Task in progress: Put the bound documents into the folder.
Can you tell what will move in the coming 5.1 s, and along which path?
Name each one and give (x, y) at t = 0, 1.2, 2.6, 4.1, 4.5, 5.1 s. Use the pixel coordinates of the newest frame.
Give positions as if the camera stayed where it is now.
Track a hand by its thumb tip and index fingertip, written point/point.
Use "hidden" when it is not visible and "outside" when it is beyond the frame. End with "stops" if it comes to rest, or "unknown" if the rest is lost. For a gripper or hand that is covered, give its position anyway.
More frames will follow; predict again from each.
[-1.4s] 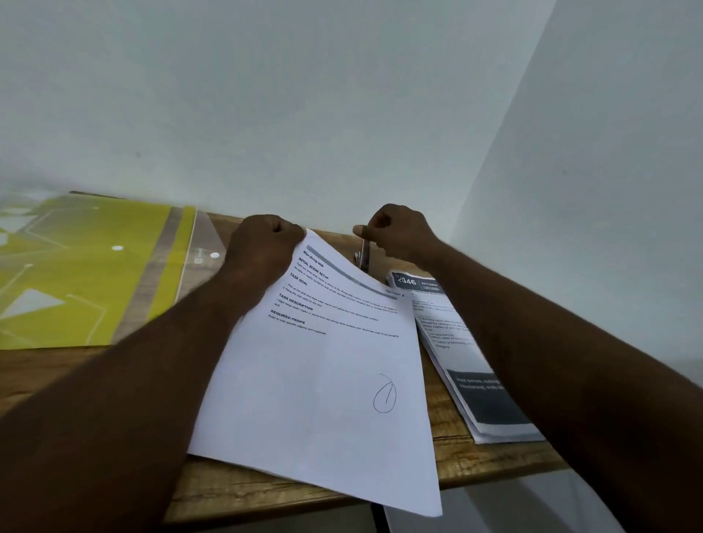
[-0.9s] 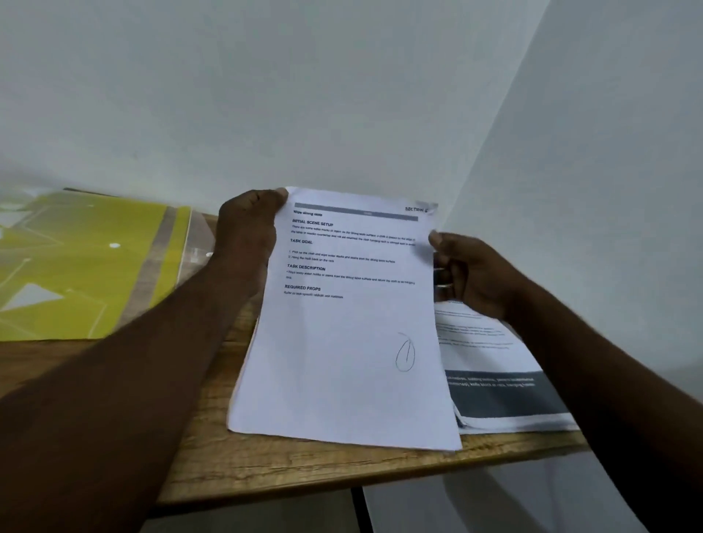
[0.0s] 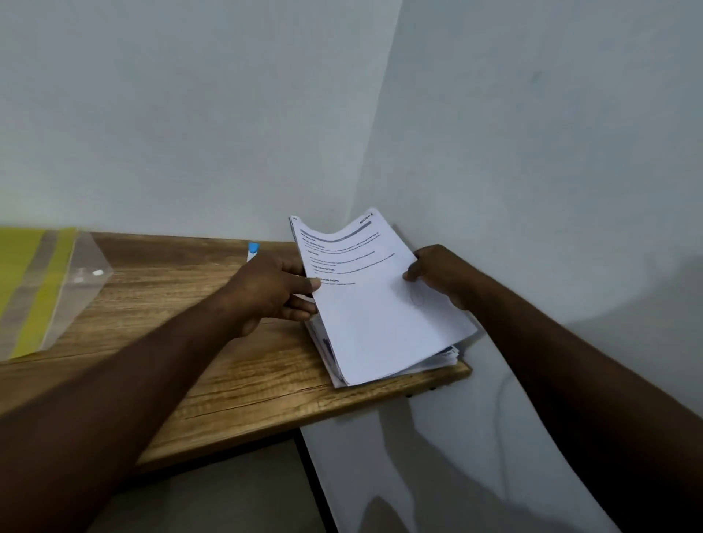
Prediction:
white printed documents: (373, 299) (365, 313) (358, 330) (281, 178) (211, 217) (215, 217)
paper stack with dark-banded cover: (395, 371) (395, 371) (367, 383) hidden hidden hidden
left hand: (318, 286)/(322, 282) (306, 306)/(299, 299) (311, 297)/(297, 293) (230, 182)/(225, 164) (159, 243)/(156, 229) (169, 260)/(158, 271)
right hand: (408, 281)/(407, 278) (397, 292)/(396, 283) (383, 318)/(405, 310) (324, 212)/(331, 192) (247, 245)/(258, 220) (244, 269)/(236, 257)

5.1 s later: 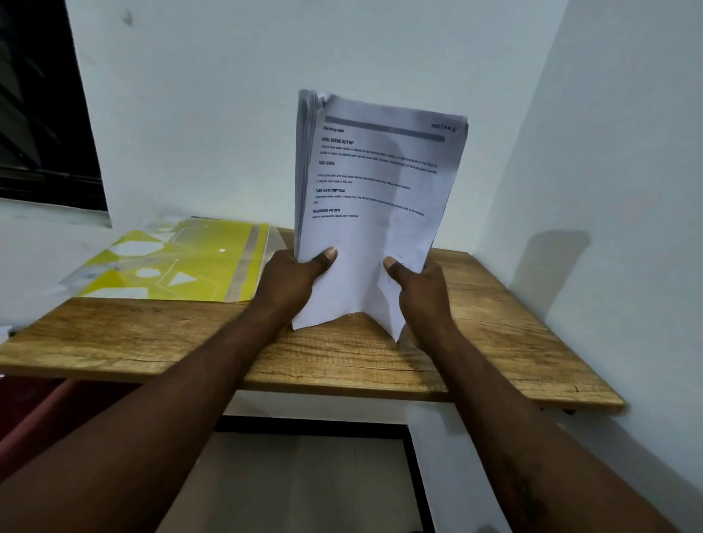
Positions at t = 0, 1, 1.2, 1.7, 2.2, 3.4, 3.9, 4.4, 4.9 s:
white printed documents: (371, 214) (381, 266) (430, 271) (444, 262) (385, 272) (319, 270) (310, 272) (307, 311) (304, 320)
yellow plastic folder: (176, 260) (176, 260) (176, 260) (186, 260) (194, 268) (186, 279) (197, 292) (218, 298) (201, 295)
left hand: (336, 245)/(326, 254) (334, 270)/(328, 280) (280, 263)/(271, 252) (260, 268)/(244, 263) (255, 273)/(243, 277) (245, 272)/(252, 259) (259, 279)/(275, 267) (287, 266)/(299, 234) (278, 268)/(286, 247)
right hand: (388, 259)/(383, 248) (403, 285)/(407, 269) (451, 296)/(456, 293) (458, 281)/(470, 294) (410, 294)/(412, 293) (358, 282)/(357, 283) (323, 277)/(325, 276) (295, 301)/(281, 294) (285, 302)/(265, 309)

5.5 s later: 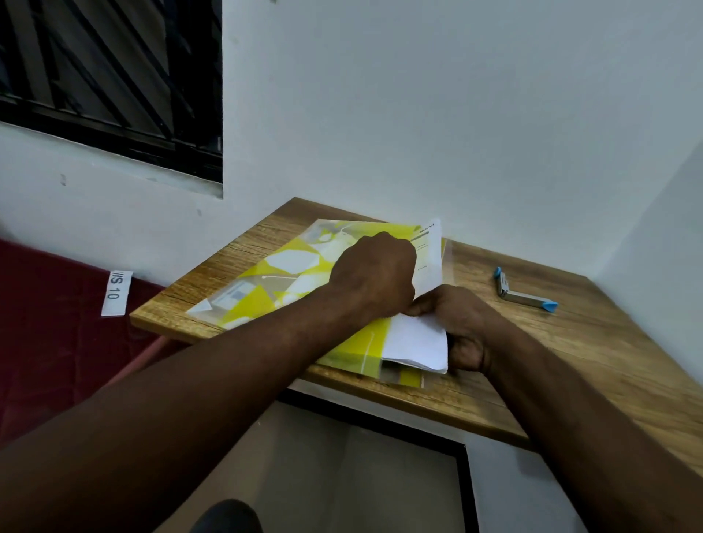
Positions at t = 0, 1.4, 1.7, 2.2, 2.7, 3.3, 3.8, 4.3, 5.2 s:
white printed documents: (417, 324) (401, 327) (400, 326) (400, 326) (404, 328) (409, 327) hidden hidden hidden
yellow plastic folder: (327, 297) (347, 306) (332, 305) (332, 309) (330, 310) (332, 312) (323, 306) (325, 301) (392, 311)
left hand: (394, 283)/(397, 271) (392, 222)/(398, 220) (325, 237)/(324, 234) (312, 234)/(300, 235) (308, 235)/(300, 219) (307, 233)/(298, 224) (312, 237)/(290, 235) (307, 274)/(295, 258) (353, 274)/(312, 233)
right hand: (408, 318)/(392, 303) (386, 293)/(367, 297) (388, 295)/(368, 299) (400, 303)/(389, 305) (411, 308)/(402, 301) (410, 303)/(401, 292) (400, 306)/(385, 294) (402, 301)/(388, 296) (437, 313)/(456, 302)

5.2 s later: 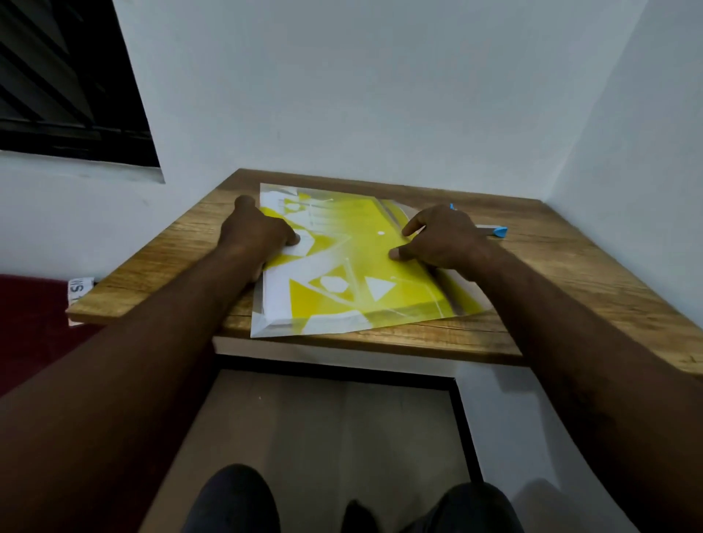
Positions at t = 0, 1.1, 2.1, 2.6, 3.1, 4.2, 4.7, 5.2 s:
yellow plastic folder: (346, 262) (352, 258) (378, 290) (376, 294) (377, 293) (393, 240) stops
blue and silver stapler: (485, 229) (485, 229) (485, 229) (485, 229) (485, 229) (473, 224) (508, 192) (399, 204)
left hand: (300, 232)/(254, 198) (405, 262)/(392, 239) (377, 259)/(375, 224) (387, 248)/(399, 235) (377, 252)/(410, 246) (387, 260)/(391, 237) (378, 243)/(396, 235) (380, 239)/(382, 222)
right hand: (388, 255)/(406, 241) (432, 252)/(464, 254) (422, 241)/(407, 235) (414, 249)/(402, 243) (410, 254)/(408, 256) (480, 234)/(483, 224) (513, 180)/(517, 187) (406, 197)/(420, 182)

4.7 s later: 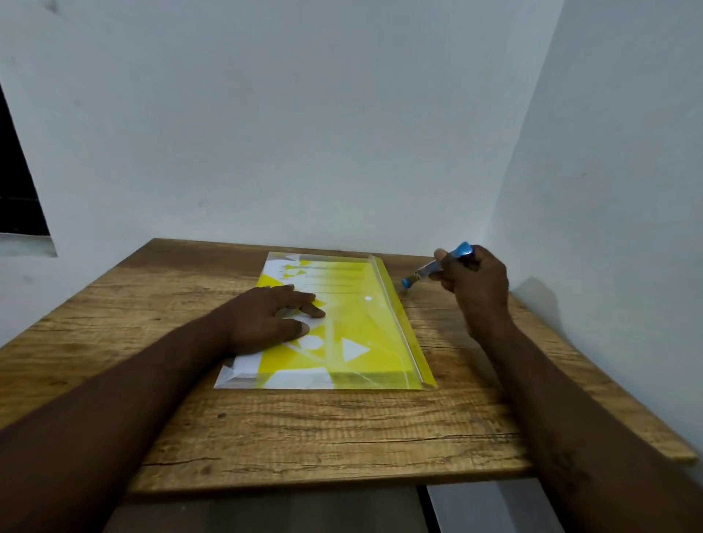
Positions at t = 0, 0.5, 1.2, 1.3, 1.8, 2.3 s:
blue and silver stapler: (437, 265) (326, 282) (322, 298) stops
left hand: (304, 332)/(326, 318) (308, 324)/(311, 301) (313, 324)/(324, 294) (313, 325)/(323, 297) (327, 331)/(329, 291) (317, 321)/(309, 283)
right hand: (440, 253)/(445, 260) (334, 275)/(349, 257) (331, 309)/(336, 299) (332, 310)/(335, 300) (327, 321)/(325, 290) (379, 281)/(391, 278)

